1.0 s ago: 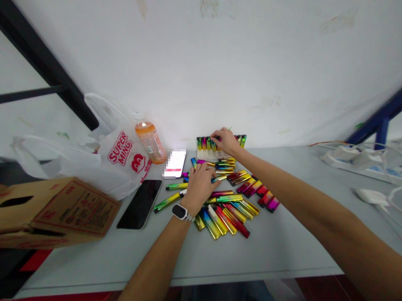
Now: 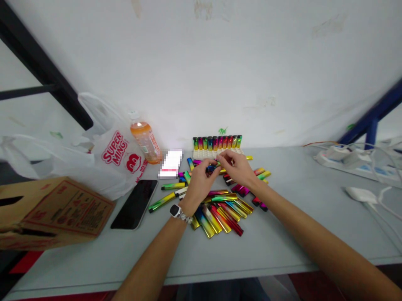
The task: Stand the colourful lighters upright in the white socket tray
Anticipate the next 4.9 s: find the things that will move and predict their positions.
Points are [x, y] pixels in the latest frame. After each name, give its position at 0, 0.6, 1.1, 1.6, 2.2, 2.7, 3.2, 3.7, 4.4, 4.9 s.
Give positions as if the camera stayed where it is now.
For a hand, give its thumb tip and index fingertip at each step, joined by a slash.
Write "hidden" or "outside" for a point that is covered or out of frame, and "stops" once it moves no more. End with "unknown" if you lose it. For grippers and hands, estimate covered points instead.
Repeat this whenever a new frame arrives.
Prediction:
blue-gold lighter: [212, 168] [212, 169] [212, 172] [212, 173] [216, 168] [228, 144] [221, 144] stops
gold gradient lighter: hidden hidden hidden hidden hidden [222, 170] [222, 173] [220, 171] [212, 168] [211, 170]
left hand: [221, 167]/[218, 165] [210, 158]/[219, 172] [214, 161]/[216, 177] [214, 161]/[216, 178] [208, 157]/[225, 172] [217, 171]/[218, 171] [216, 175]/[219, 173] [221, 172]/[221, 170] [218, 159]/[218, 168] [217, 166]/[214, 177]
right hand: [219, 157]/[219, 162] [226, 163]/[226, 171] [222, 167]/[223, 175] [222, 168]/[223, 176] [218, 170]/[219, 167] [227, 142]/[226, 141] [221, 140]/[219, 141] [223, 149]/[220, 136] [229, 160]/[227, 163] [225, 164]/[225, 170]

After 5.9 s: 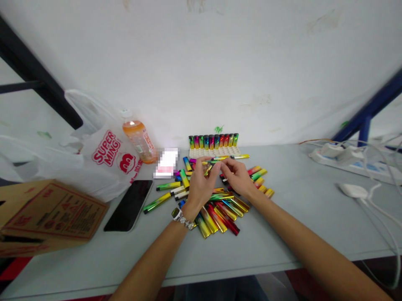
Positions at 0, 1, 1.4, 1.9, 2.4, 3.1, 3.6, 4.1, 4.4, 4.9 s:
gold gradient lighter: [208, 169] [224, 143] stops
blue-gold lighter: hidden [221, 160] [221, 160] [220, 160] [219, 151] [230, 158] [239, 164] [236, 165] [236, 163] [236, 151]
left hand: [217, 163]/[212, 160] [217, 168]/[219, 168] [216, 169]/[217, 170] [207, 168]/[211, 168] [207, 166]/[209, 167] [216, 169]/[215, 173] [216, 169]/[216, 174] [216, 170]/[216, 174] stops
right hand: [218, 164]/[219, 172] [226, 140]/[224, 138] [223, 139]/[221, 137] [223, 160]/[216, 153] [215, 154]/[216, 155] unknown

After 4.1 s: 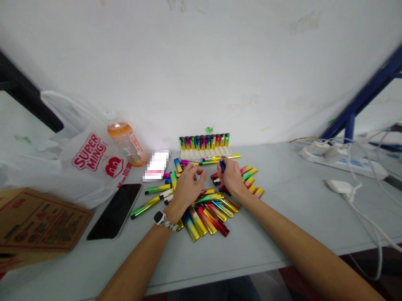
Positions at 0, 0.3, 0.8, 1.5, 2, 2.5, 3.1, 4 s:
blue-gold lighter: [223, 166] [223, 164] [224, 152] [219, 143] stops
pile of colourful lighters: [209, 199] [209, 199] [209, 199] [209, 199] [209, 199] [209, 199] [211, 197] [212, 187]
left hand: [205, 171]/[205, 176] [205, 172]/[205, 176] [206, 173]/[206, 178] [207, 173]/[206, 178] [207, 174]/[206, 178] [208, 174]/[207, 178] [218, 191]/[217, 178] [208, 182]/[214, 173]
right hand: [222, 158]/[220, 172] [224, 151]/[216, 166] [218, 142]/[218, 143] [216, 138]/[216, 137] [218, 137]/[217, 137] [218, 141]/[216, 135] [227, 175]/[224, 164] [226, 179]/[222, 174]

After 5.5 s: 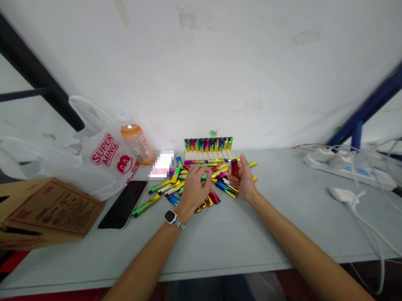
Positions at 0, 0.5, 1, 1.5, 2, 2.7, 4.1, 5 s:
red-gold lighter: [235, 169] [235, 170] [235, 171] [233, 172] [230, 172] [227, 145] [222, 145] [222, 145]
green-gold lighter: hidden hidden hidden hidden hidden [210, 175] [202, 167] [200, 173]
left hand: [211, 171]/[213, 176] [217, 164]/[217, 169] [213, 170]/[215, 175] [213, 168]/[213, 174] [213, 170]/[214, 174] [209, 178]/[211, 174] [209, 164]/[210, 167] [209, 167]/[207, 179]

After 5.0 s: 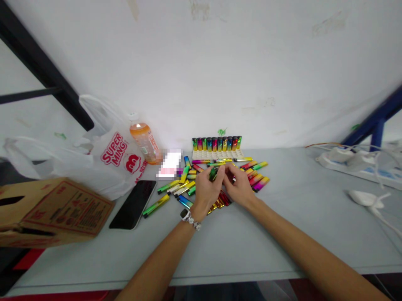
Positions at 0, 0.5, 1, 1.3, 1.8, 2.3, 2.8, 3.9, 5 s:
green-gold lighter: [214, 174] [213, 173] [213, 170] [208, 157] [203, 146] stops
left hand: [222, 168]/[219, 180] [221, 168]/[218, 179] [208, 164]/[218, 163] [201, 164]/[199, 157] [214, 184]/[213, 181] [210, 181]/[213, 176] [215, 181]/[214, 177] [209, 162]/[217, 182] [209, 166]/[215, 185]
right hand: [221, 173]/[219, 175] [221, 174]/[218, 173] [214, 167]/[214, 169] [211, 151]/[210, 147] [203, 144]/[202, 144] [206, 147]/[202, 139] [219, 154]/[218, 145] [221, 169]/[218, 170] [220, 170]/[216, 172]

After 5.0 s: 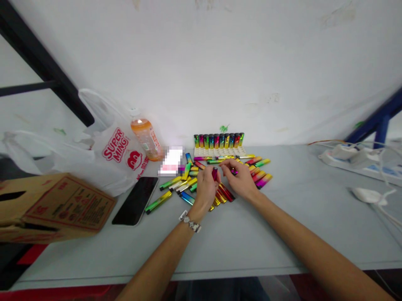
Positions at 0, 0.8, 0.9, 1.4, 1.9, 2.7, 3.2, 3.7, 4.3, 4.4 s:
magenta-gold lighter: [215, 175] [211, 162] [207, 155] [199, 144] stops
green-gold lighter: hidden hidden hidden hidden hidden hidden [211, 163] [216, 168] [211, 176] [210, 177]
right hand: [223, 167]/[219, 168] [214, 158]/[215, 154] [210, 148]/[213, 145] [197, 138]/[195, 135] [197, 137]/[196, 135] [211, 155]/[206, 147] [216, 166]/[214, 162] [214, 174]/[220, 178] [227, 176]/[222, 170] [227, 176]/[222, 171]

